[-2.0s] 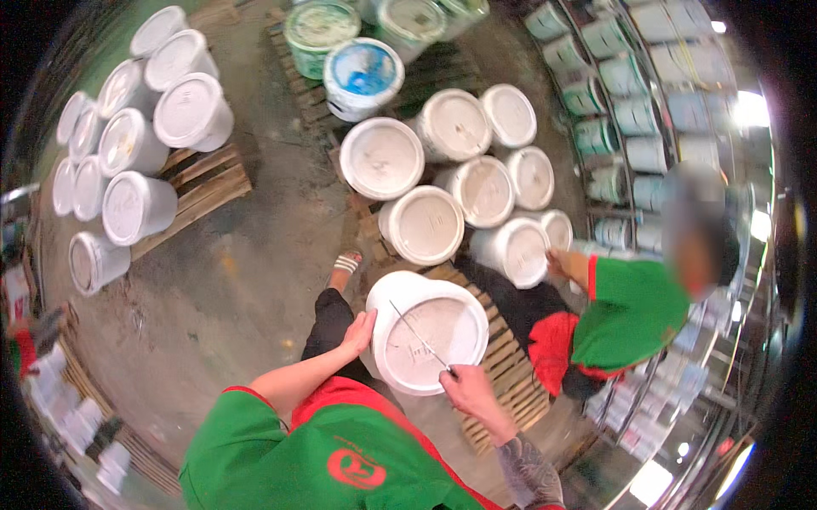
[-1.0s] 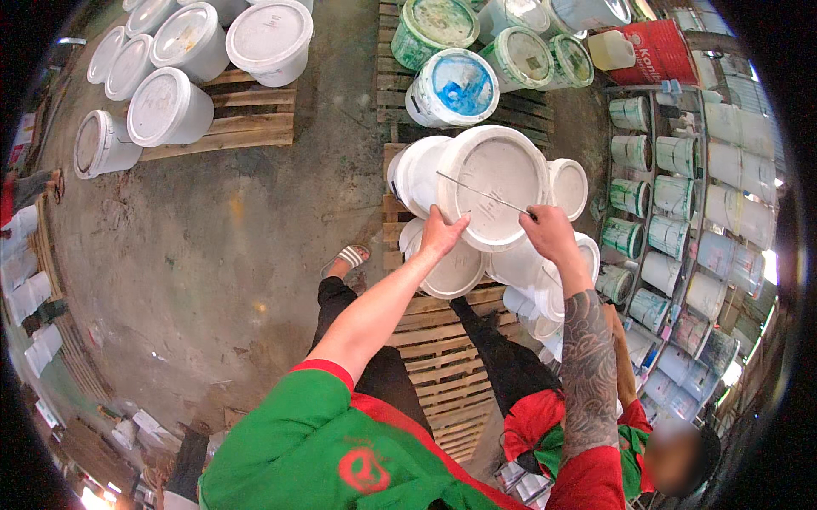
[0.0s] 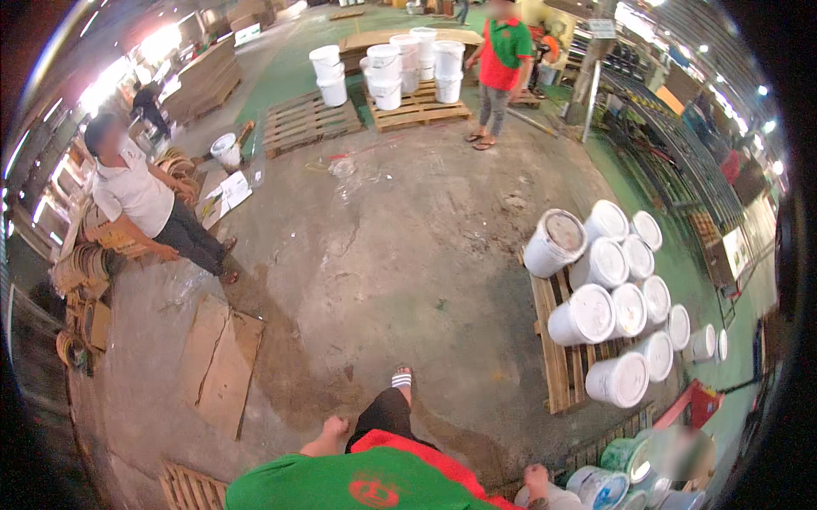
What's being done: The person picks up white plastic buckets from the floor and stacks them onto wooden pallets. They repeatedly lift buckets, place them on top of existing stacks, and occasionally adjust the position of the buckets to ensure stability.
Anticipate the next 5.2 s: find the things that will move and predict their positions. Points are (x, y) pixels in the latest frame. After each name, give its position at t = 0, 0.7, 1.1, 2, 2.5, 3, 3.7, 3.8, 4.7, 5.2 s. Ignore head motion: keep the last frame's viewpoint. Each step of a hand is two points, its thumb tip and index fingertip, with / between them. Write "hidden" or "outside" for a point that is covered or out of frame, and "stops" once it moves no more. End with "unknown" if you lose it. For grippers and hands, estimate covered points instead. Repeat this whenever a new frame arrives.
white lidded bucket with small label: (327, 64) (327, 64) (327, 64) (327, 64) (327, 64) (327, 64) (323, 44) (323, 43) (319, 51) (323, 61)
left hand: (349, 417)/(340, 418) (298, 263)/(295, 272) (319, 197)/(318, 206) (302, 110)/(301, 114) (299, 84)/(299, 89) (293, 77)/(292, 80) (297, 66)/(297, 70) (299, 64)/(299, 68) (336, 52)/(334, 56) (338, 76)/(340, 83)
right hand: (525, 467)/(524, 469) (460, 269)/(464, 272) (376, 117)/(378, 120) (355, 81)/(358, 85) (340, 70)/(343, 73) (342, 66)/(340, 72) (331, 48)/(331, 47) (329, 46)/(330, 46) (329, 45)/(327, 48) (321, 51)/(323, 49)

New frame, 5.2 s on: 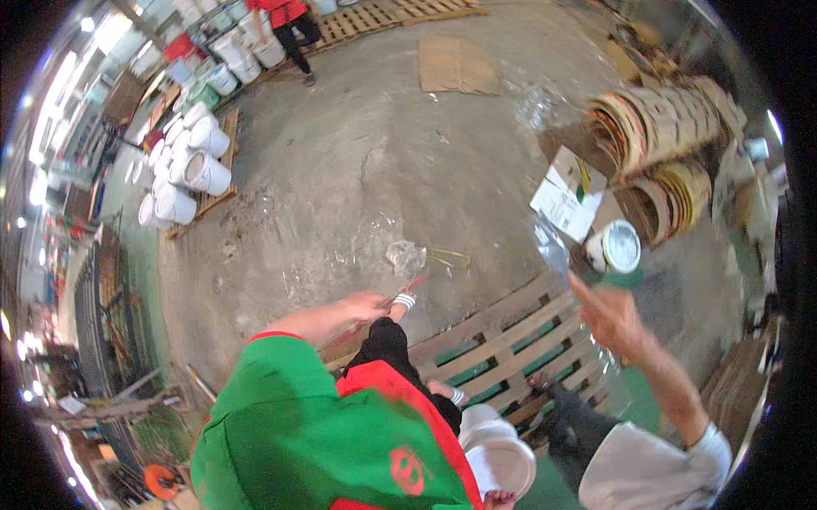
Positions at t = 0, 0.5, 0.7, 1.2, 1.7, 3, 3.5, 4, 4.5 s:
white lidded bucket with small label: (495, 459) (493, 355) (447, 263) (360, 149) (305, 97) (245, 69) (229, 71) (201, 70) (188, 79)
left hand: (385, 316)/(381, 306) (295, 315)/(295, 318) (254, 237)/(253, 240) (212, 204)/(210, 211) (204, 180)/(204, 188) (178, 109)/(178, 114) (190, 82)/(191, 86) (190, 73)/(193, 80) (181, 81)/(183, 87)
right hand: (509, 484)/(503, 490) (493, 347)/(488, 354) (447, 266)/(447, 273) (354, 127)/(354, 130) (295, 77)/(295, 79) (233, 62)/(239, 61) (217, 62)/(223, 61) (186, 60)/(190, 58) (177, 70)/(180, 68)

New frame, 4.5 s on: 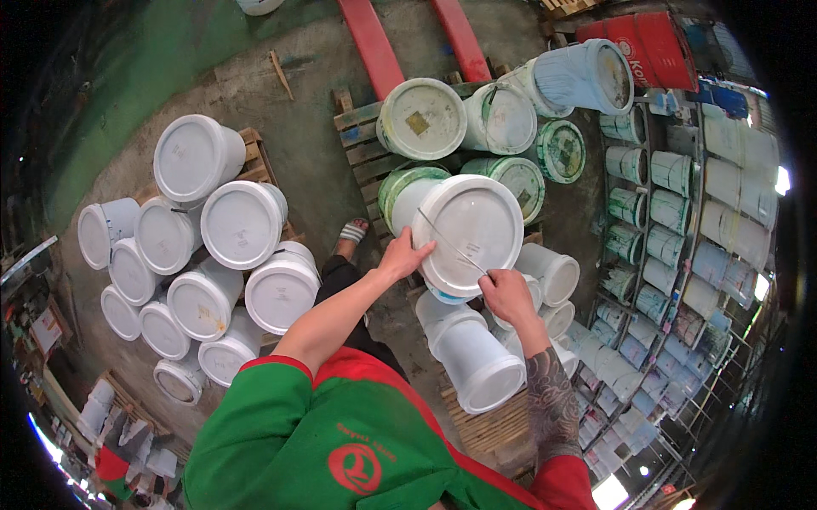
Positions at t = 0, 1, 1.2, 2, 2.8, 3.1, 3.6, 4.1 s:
white lidded bucket with small label: (461, 233) (477, 231) (471, 222) (452, 245) (453, 244) (472, 216) (487, 242) (459, 261)
left hand: (435, 245)/(413, 238) (430, 248)/(419, 235) (395, 221)/(388, 218) (393, 115)/(378, 116) (378, 139)/(366, 137) (422, 205)/(419, 203) (416, 237)/(398, 233) (374, 250)/(361, 248)
right hand: (485, 282)/(490, 290) (466, 293)/(471, 299) (449, 302)/(457, 312) (419, 308)/(420, 308) (415, 308)/(416, 302) (426, 309)/(435, 315) (455, 329)/(461, 341) (407, 335)/(409, 350)

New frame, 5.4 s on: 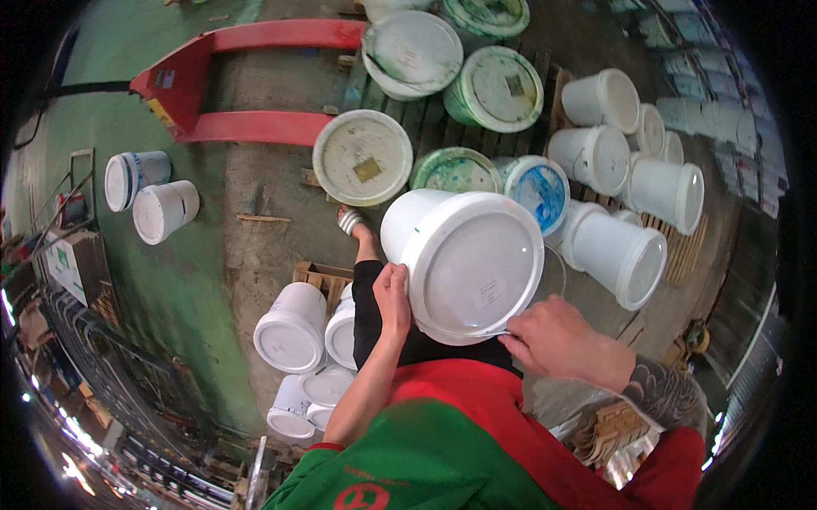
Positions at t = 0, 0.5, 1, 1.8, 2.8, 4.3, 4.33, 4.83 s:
white lidded bucket with small label: (465, 261) (345, 169) (359, 170) (358, 161) stops
left hand: (400, 265)/(403, 283) (296, 203)/(316, 198) (289, 201)/(307, 207) (402, 273)/(391, 247) (438, 157)/(436, 152) (432, 159)/(429, 155) stops
right hand: (508, 342)/(522, 341) (364, 241)/(389, 238) (415, 268)/(418, 249) (507, 323)/(505, 320) (395, 219)/(405, 210) (444, 192)/(443, 201) (442, 191)/(441, 201) (451, 190)/(446, 195)

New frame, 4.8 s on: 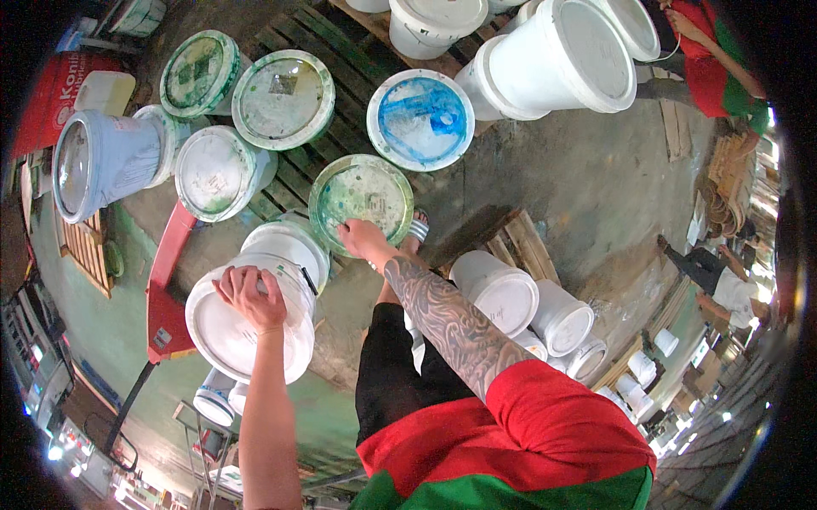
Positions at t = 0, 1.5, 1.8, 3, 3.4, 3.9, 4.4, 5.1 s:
left hand: (265, 272)/(262, 272) (280, 259)/(269, 265) stops
right hand: (339, 227)/(347, 228) (349, 221)/(359, 220) (356, 216)/(363, 215) (356, 219)/(362, 215) (365, 215)/(367, 210) (363, 218)/(368, 213) stops

